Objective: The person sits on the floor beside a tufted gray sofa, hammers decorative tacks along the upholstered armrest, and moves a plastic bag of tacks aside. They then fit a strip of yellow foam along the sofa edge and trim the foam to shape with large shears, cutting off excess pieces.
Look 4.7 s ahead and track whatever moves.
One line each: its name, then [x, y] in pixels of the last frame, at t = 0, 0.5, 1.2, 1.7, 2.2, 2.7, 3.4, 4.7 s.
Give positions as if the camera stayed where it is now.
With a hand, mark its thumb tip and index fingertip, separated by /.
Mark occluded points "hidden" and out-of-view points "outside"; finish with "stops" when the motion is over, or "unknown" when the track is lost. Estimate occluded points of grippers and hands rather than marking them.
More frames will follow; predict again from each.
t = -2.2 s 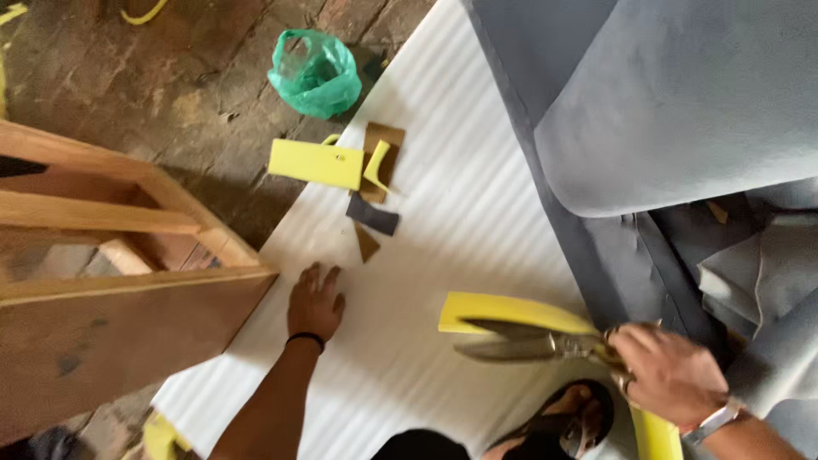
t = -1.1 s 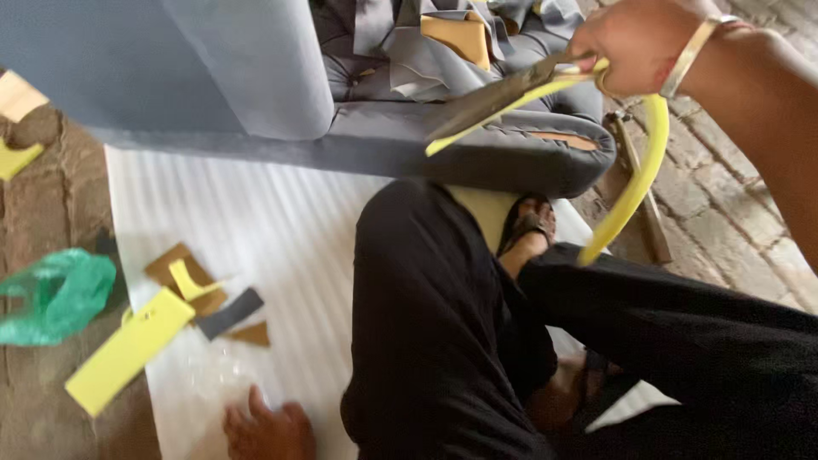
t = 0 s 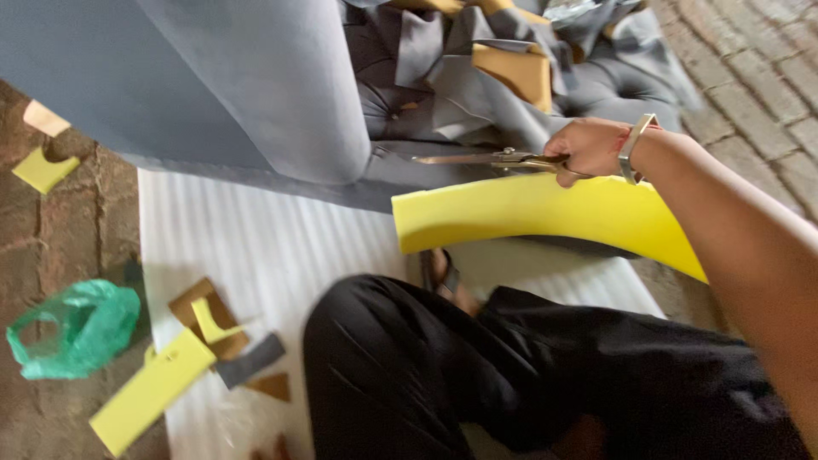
large metal shears: [509, 160] [469, 148] [614, 76] [717, 200] [676, 240] [682, 211] [690, 176] [685, 184]
long yellow foam strip: [562, 208] [544, 199] [540, 200] [540, 200] [540, 200] [525, 201] [509, 217] [519, 227]
left hand: [284, 407]/[266, 392] [266, 418]/[253, 403] [237, 428]/[221, 416] [487, 185]/[488, 176] [508, 113]/[496, 86] [474, 230]/[514, 171] [494, 254]/[502, 187] [585, 263]/[608, 210]
right hand: [564, 186]/[558, 175] [501, 181]/[517, 165] [600, 138]/[638, 128] [682, 249]/[671, 257] [659, 292]/[655, 306] [630, 242]/[641, 243] [666, 228]/[691, 225] [654, 223]/[658, 229]

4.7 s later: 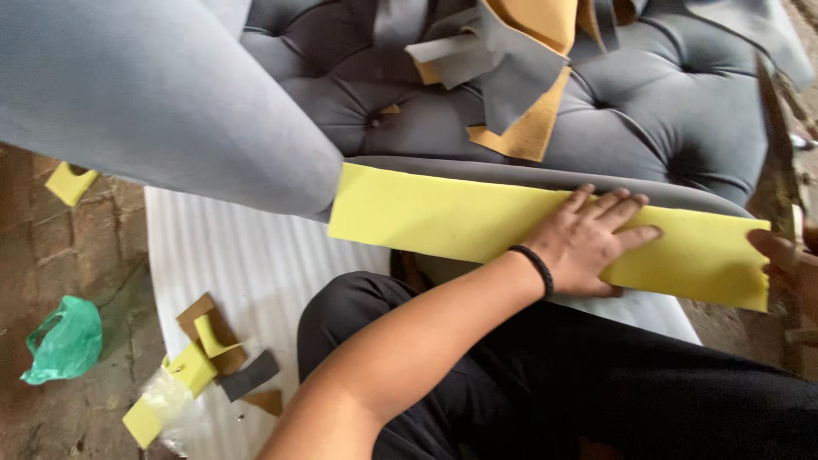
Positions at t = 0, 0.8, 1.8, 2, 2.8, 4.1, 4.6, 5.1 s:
large metal shears: [787, 179] [723, 170] [720, 166] [748, 184] [684, 454] [720, 402] [773, 396] outside
long yellow foam strip: [543, 233] [518, 229] [525, 224] [508, 228] [511, 218] [499, 246] stops
left hand: [620, 292]/[658, 225] [529, 182]/[527, 173] [567, 282]/[576, 198] [660, 315]/[676, 241] [661, 265]/[682, 234] [667, 300]/[698, 282] [675, 306]/[708, 282] [671, 303]/[706, 283]
right hand: [730, 233]/[737, 237] [688, 226]/[725, 228] [684, 223]/[718, 225] [690, 224]/[721, 218] [595, 411]/[566, 430] [653, 407]/[635, 441] [719, 419]/[710, 458] [815, 428]/outside

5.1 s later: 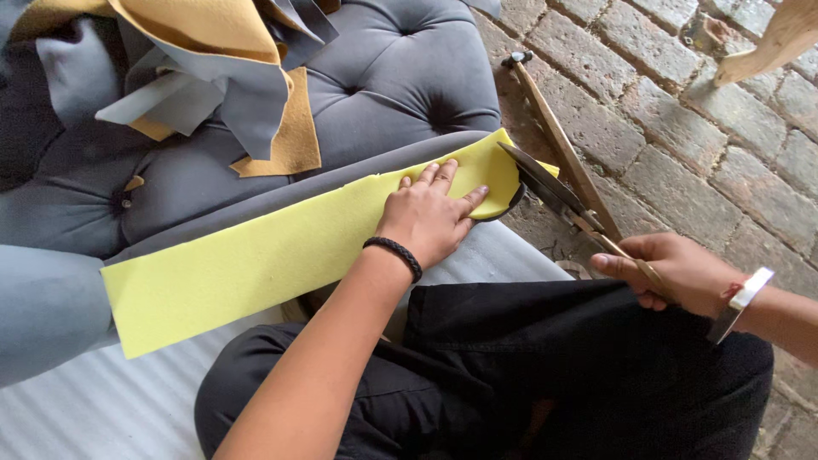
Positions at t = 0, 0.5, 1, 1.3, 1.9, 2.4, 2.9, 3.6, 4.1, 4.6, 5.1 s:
large metal shears: [582, 217] [575, 192] [564, 178] [573, 167] [587, 155] [548, 199] [542, 210] stops
long yellow foam strip: [313, 243] [323, 239] [328, 239] [327, 240] [320, 241] [322, 237] [321, 243] [324, 230] [321, 230] [322, 232] [362, 204]
left hand: [469, 218]/[485, 189] [458, 229]/[476, 195] [453, 234]/[473, 200] [452, 237]/[474, 201] [486, 229]/[468, 174] [473, 197]/[475, 154] [470, 195]/[471, 152] [468, 183]/[469, 143] [467, 187]/[468, 145] [482, 182]/[475, 138] [464, 153]/[472, 123]
right hand: [588, 254]/[614, 285] [607, 242]/[617, 240] [614, 220]/[633, 208] [619, 207]/[640, 195] [599, 206]/[628, 217] [551, 241]/[560, 239] [476, 156]/[498, 144] [489, 141]/[487, 129] [495, 143]/[498, 146] [497, 143]/[500, 146] [464, 141]/[469, 129]

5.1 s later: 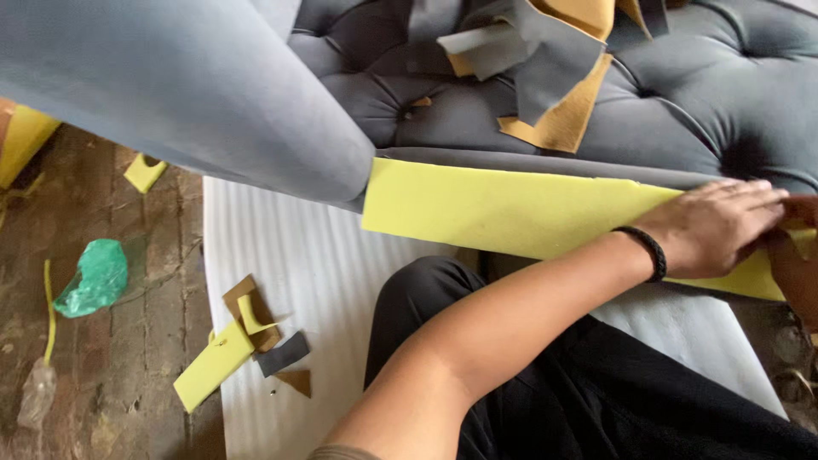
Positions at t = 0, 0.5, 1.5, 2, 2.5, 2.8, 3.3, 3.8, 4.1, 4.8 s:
large metal shears: outside outside outside outside outside outside [686, 453] [707, 415] [701, 412] outside
long yellow foam strip: [575, 224] [579, 211] [541, 217] [547, 226] [547, 229] [540, 231] stops
left hand: [748, 233]/[787, 205] [412, 232]/[408, 167] [683, 285]/[696, 235] [721, 260]/[720, 250] [695, 284]/[730, 262] [694, 289]/[732, 262] [690, 293]/[733, 260] [687, 303]/[737, 261] [684, 300]/[754, 243] [705, 272]/[758, 249]
right hand: [754, 219]/[772, 208] [761, 201]/[780, 191] [777, 231]/[797, 216] outside [817, 392]/outside outside outside [669, 453]/outside [663, 444]/outside outside

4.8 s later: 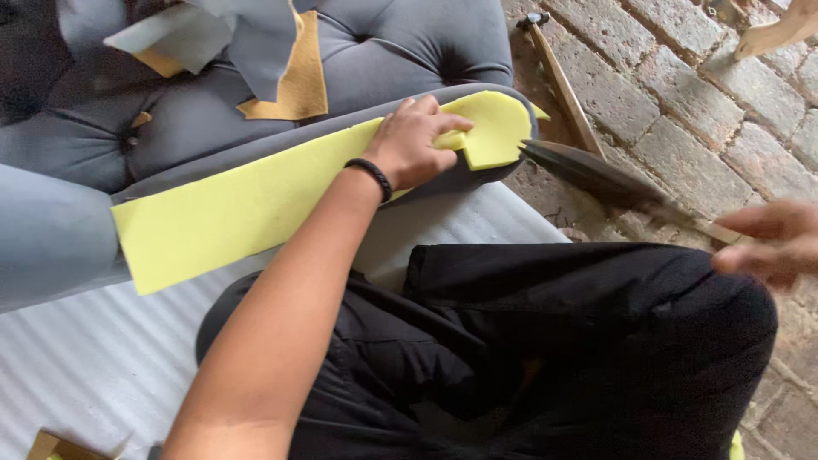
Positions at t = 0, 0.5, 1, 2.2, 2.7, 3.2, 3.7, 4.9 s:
large metal shears: [652, 207] [620, 120] [592, 124] [586, 167] [582, 165] [583, 134] [562, 126] [549, 131]
left hand: [450, 155]/[471, 123] [426, 155]/[453, 134] [421, 157]/[453, 138] [433, 154]/[466, 129] [433, 160]/[468, 128] [421, 180]/[466, 128] [433, 192]/[469, 128] [424, 187]/[465, 102]
right hand: [703, 260]/[699, 245] [670, 170]/[677, 147] [658, 158]/[655, 139] [635, 211]/[664, 208] [636, 212]/[663, 203] [647, 168]/[669, 152] [628, 157]/[647, 138] [622, 163]/[635, 147]

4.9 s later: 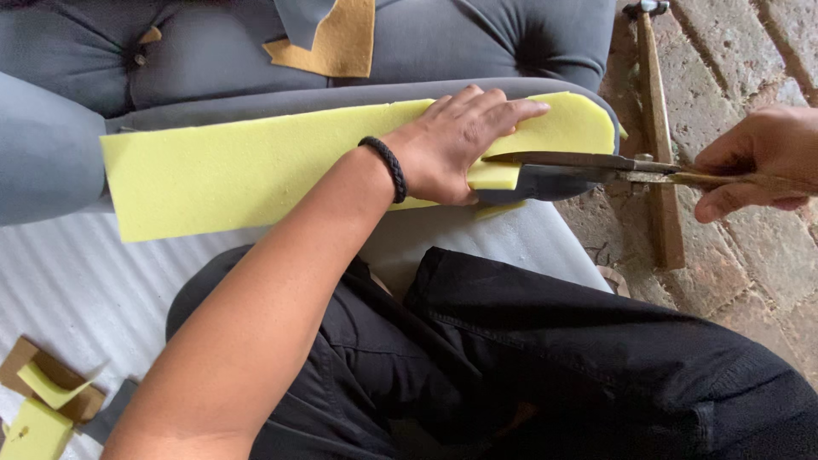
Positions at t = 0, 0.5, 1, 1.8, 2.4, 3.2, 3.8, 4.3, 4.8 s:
large metal shears: [639, 170] [706, 181] [624, 129] [544, 135] [560, 138] [533, 132] [570, 132] [589, 131] [586, 93]
long yellow foam strip: [351, 156] [356, 165] [376, 10] outside outside [251, 102] [214, 88] [221, 96] [219, 100]
left hand: [466, 193]/[545, 107] [493, 156]/[516, 94] outside [438, 200]/[421, 211] [333, 102]/[316, 91] [376, 148]/[363, 134] [368, 121]/[344, 112] [373, 112]/[344, 115] [384, 130]/[354, 132]
right hand: [705, 218]/[726, 203] [710, 258]/[727, 282] [576, 182]/[567, 217] [521, 189]/[522, 219] [531, 186]/[531, 217] [542, 192]/[559, 220] [560, 187]/[562, 217] [624, 179]/[639, 173] [651, 122]/[669, 108]

